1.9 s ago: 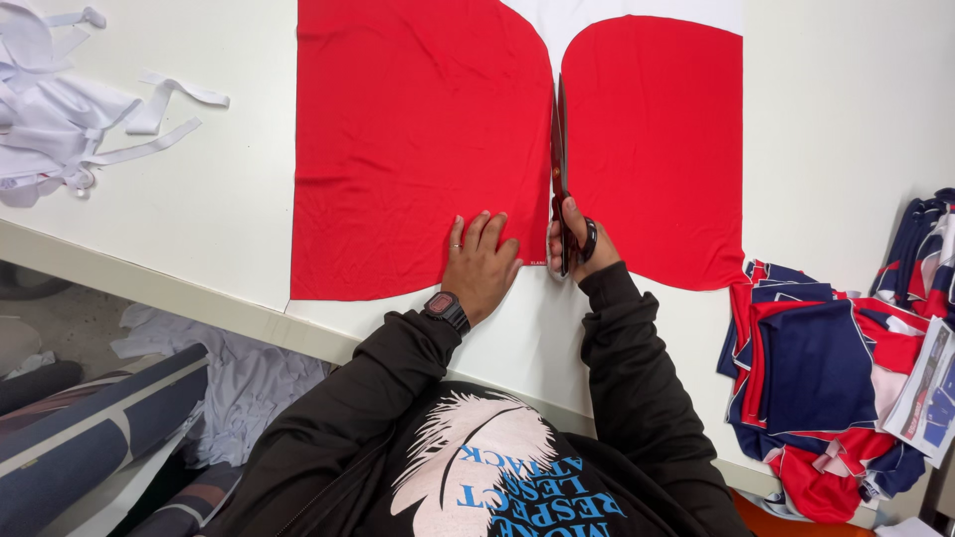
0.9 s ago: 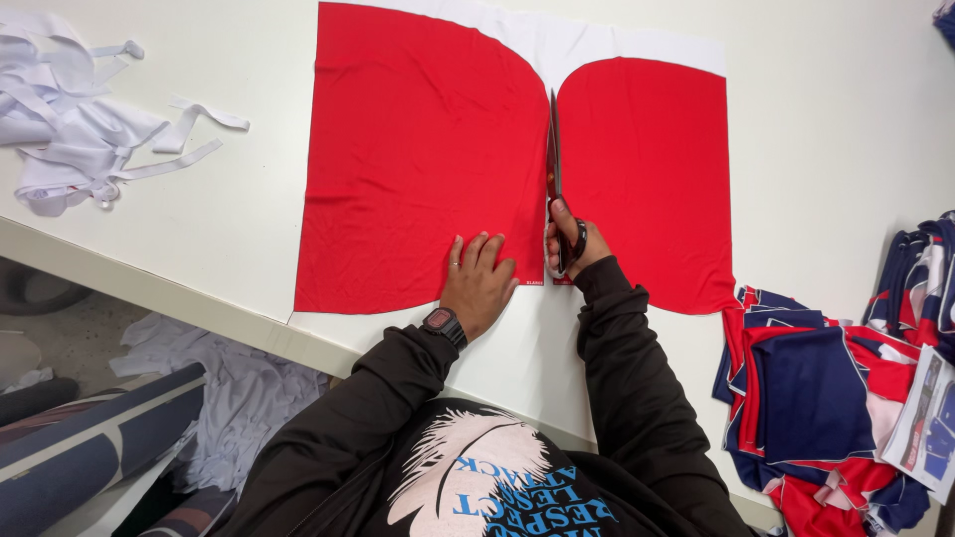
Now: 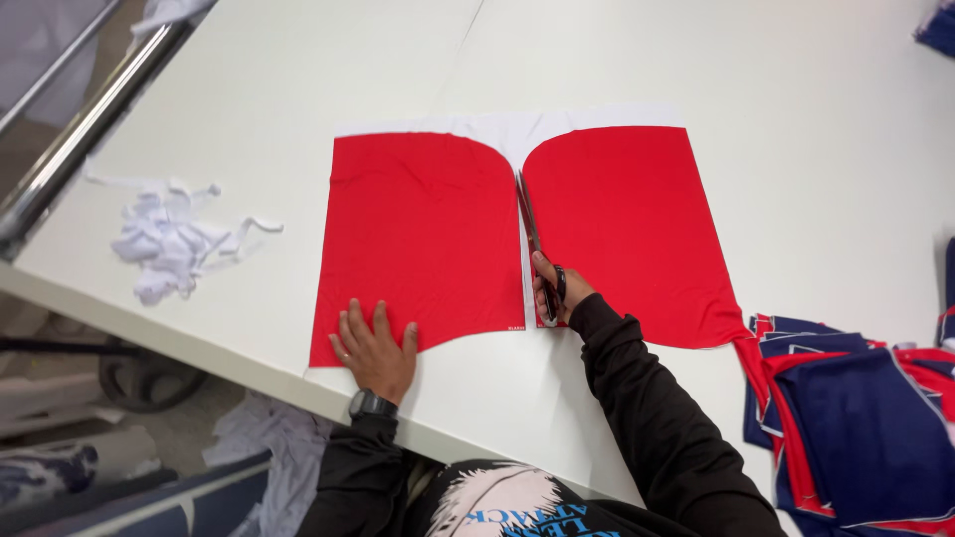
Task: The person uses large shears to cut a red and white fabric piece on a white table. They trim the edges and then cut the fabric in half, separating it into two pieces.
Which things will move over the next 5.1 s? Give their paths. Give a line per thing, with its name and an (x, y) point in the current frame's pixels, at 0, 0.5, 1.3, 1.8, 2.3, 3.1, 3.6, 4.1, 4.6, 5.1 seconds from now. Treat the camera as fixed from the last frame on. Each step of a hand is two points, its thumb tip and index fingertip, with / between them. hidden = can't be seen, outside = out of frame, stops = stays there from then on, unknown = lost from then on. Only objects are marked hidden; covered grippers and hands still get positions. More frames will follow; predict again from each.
large black-handled shears: (537, 249) (542, 233) (537, 206) (537, 195) (539, 180) (584, 410) (575, 394) (571, 385) (568, 379) (567, 378)
left hand: (413, 324)/(378, 301) (478, 335)/(449, 299) (478, 335)/(451, 301) (479, 333)/(451, 298) (478, 331)/(450, 296) (536, 316)/(541, 300) stops
right hand: (536, 252)/(539, 285) (543, 237)/(543, 271) (543, 207)/(541, 241) (544, 191)/(543, 229) (537, 176)/(542, 205) (595, 448)/(586, 471) (581, 428)/(576, 454) (576, 420)/(575, 449) (569, 413)/(571, 441) (570, 410)/(569, 439)

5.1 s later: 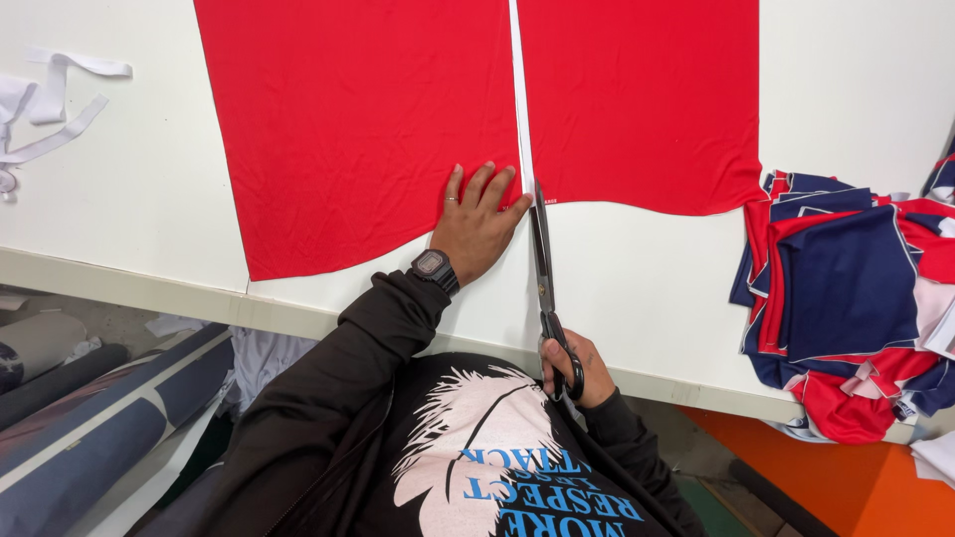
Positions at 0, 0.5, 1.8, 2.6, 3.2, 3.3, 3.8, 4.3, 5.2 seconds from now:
large black-handled shears: (548, 295) (543, 277) (544, 254) (542, 246) (542, 230) (542, 229) (543, 220) (543, 207) (543, 184)
left hand: (514, 220)/(527, 195) (512, 221)/(525, 197) (511, 227)/(524, 204) (511, 183)/(518, 144) (512, 187)/(518, 149) stops
right hand: (549, 336)/(546, 358) (538, 320)/(541, 342) (543, 292)/(543, 320) (545, 283)/(541, 311) (542, 268)/(543, 298) (540, 268)/(542, 298) (546, 256)/(543, 287) (548, 245)/(541, 275) (553, 222)/(544, 253)

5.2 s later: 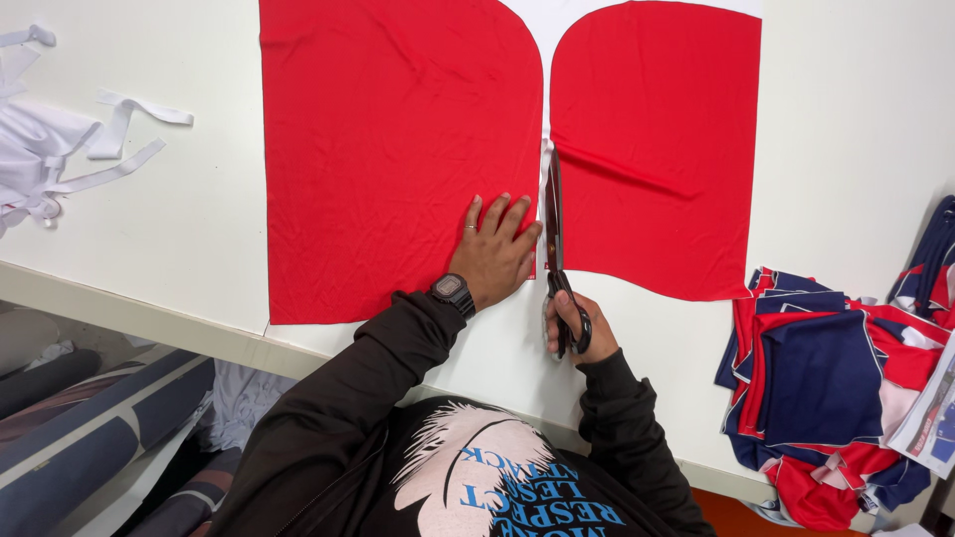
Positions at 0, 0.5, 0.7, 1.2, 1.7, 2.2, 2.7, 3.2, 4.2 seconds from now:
large black-handled shears: (555, 254) (624, 253) (643, 236) (582, 295) (560, 295) (556, 263) (554, 250) (554, 248) (555, 219)
left hand: (529, 255)/(535, 222) (523, 253)/(529, 224) (521, 250)/(527, 229) (524, 237)/(532, 202) stops
right hand: (563, 291)/(550, 317) (591, 311)/(633, 300) (612, 287)/(653, 282) (593, 347)/(574, 352) (570, 334)/(558, 354) (562, 302)/(551, 324) (562, 289)/(548, 311) (552, 287)/(549, 312) (567, 254)/(553, 281)

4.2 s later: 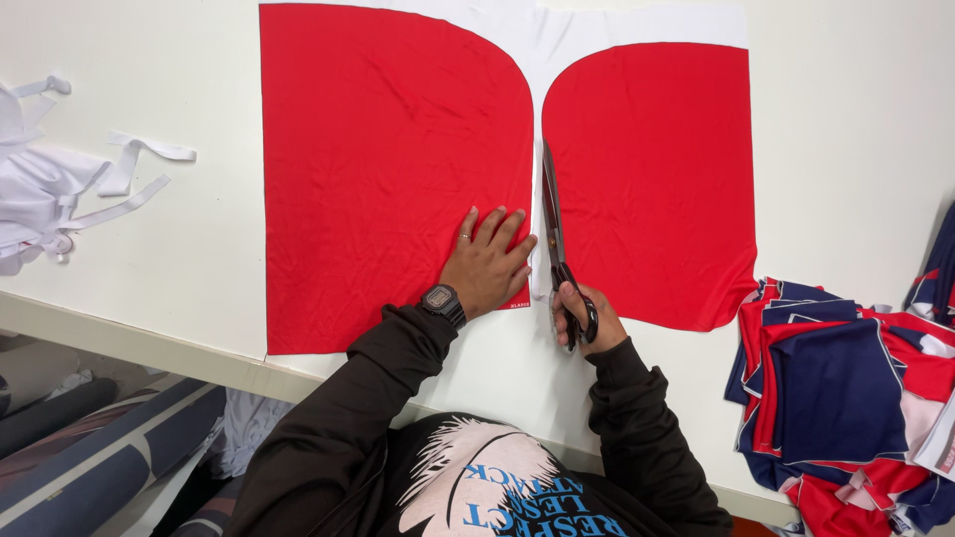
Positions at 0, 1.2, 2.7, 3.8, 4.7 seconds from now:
large black-handled shears: (555, 248) (552, 228) (556, 182) (563, 126) (619, 260)
red fabric panel with white border: (649, 176) (649, 176) (649, 176) (649, 176) (641, 213)
thin white fabric strip: (539, 246) (539, 246) (539, 246) (539, 246) (528, 365)
right hand: (568, 283)/(557, 309) (552, 255)/(550, 281) (554, 199)/(553, 228) (574, 123)/(562, 165) (596, 325)/(632, 312)

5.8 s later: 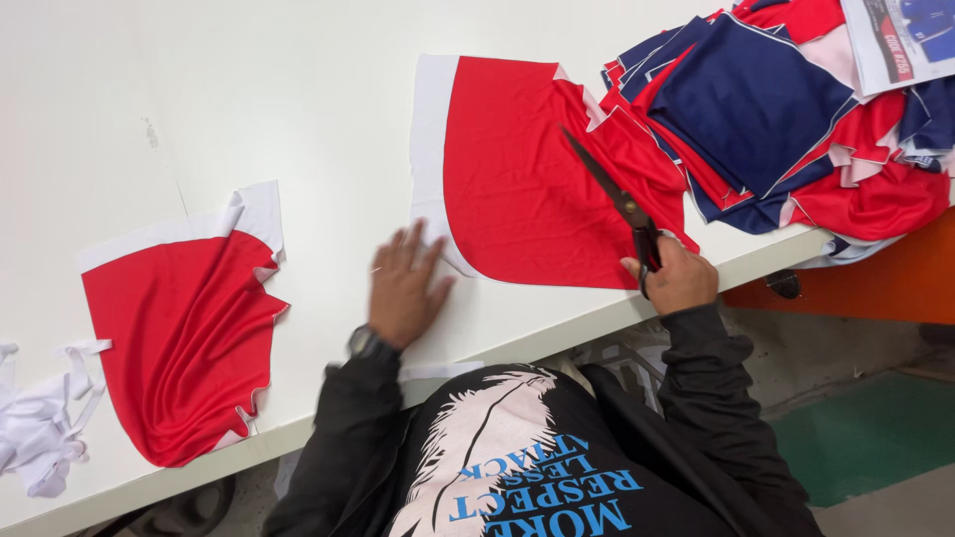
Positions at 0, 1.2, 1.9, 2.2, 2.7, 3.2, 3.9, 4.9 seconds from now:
large black-handled shears: (624, 204) outside (622, 170) (655, 235) (676, 220) (599, 296) (557, 289) (538, 280)
red fabric panel with white border: (540, 172) (470, 94) (484, 116) (468, 127) (469, 141) stops
left hand: (444, 279)/(433, 240) (307, 239)/(282, 219) (406, 127)/(399, 95) (452, 100)/(449, 67) (375, 208)/(360, 180) (336, 287)/(319, 264) (395, 314)/(365, 294) (415, 324)/(397, 299)
right hand: (620, 264)/(658, 256) (521, 20)/outside (597, 227)/(619, 206) (601, 274)/(619, 273) (631, 285)/(639, 284) (620, 365)/(623, 342) (602, 317)/(614, 313) (583, 303)/(597, 291)

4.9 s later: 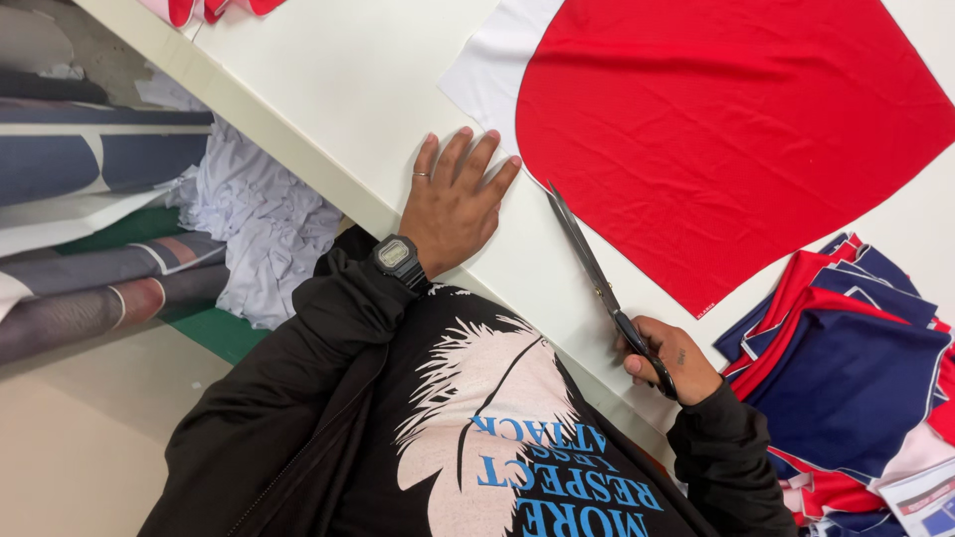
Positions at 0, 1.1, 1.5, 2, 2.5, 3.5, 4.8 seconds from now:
large black-handled shears: (604, 292) (609, 283) (611, 283) (619, 279) (609, 276) (604, 275) (591, 280)
left hand: (492, 197)/(515, 161) (484, 205)/(510, 169) (484, 205)/(510, 170) (486, 206)/(510, 172) (492, 209)/(521, 177) (503, 219)/(530, 191) (504, 223)/(528, 193)
right hand: (624, 361)/(624, 352) (630, 349)/(641, 344) (632, 347)/(645, 344) (637, 343)/(655, 341) (647, 337)/(649, 339) (631, 333)/(641, 336) (608, 337)/(620, 344)

